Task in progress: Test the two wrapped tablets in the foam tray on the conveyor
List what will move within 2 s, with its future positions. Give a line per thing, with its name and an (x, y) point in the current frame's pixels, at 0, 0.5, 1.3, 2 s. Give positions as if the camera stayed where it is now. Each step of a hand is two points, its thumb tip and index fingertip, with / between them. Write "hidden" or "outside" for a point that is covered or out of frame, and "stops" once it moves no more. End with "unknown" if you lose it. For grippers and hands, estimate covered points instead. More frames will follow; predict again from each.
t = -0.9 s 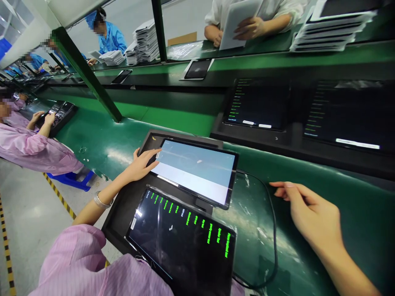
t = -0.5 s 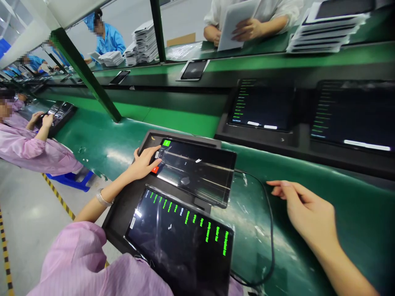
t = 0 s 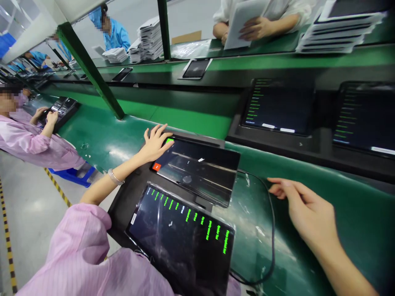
black foam tray with two tablets: (175, 206) (175, 206) (173, 198) (181, 131)
black cable: (273, 229) (273, 232) (336, 252) (335, 260)
left hand: (174, 142)/(176, 137) (243, 179)/(246, 170) (159, 135)/(163, 126) (139, 122)/(137, 114)
right hand: (279, 181)/(268, 183) (234, 168)/(247, 182) (356, 206)/(351, 219) (370, 206)/(350, 216)

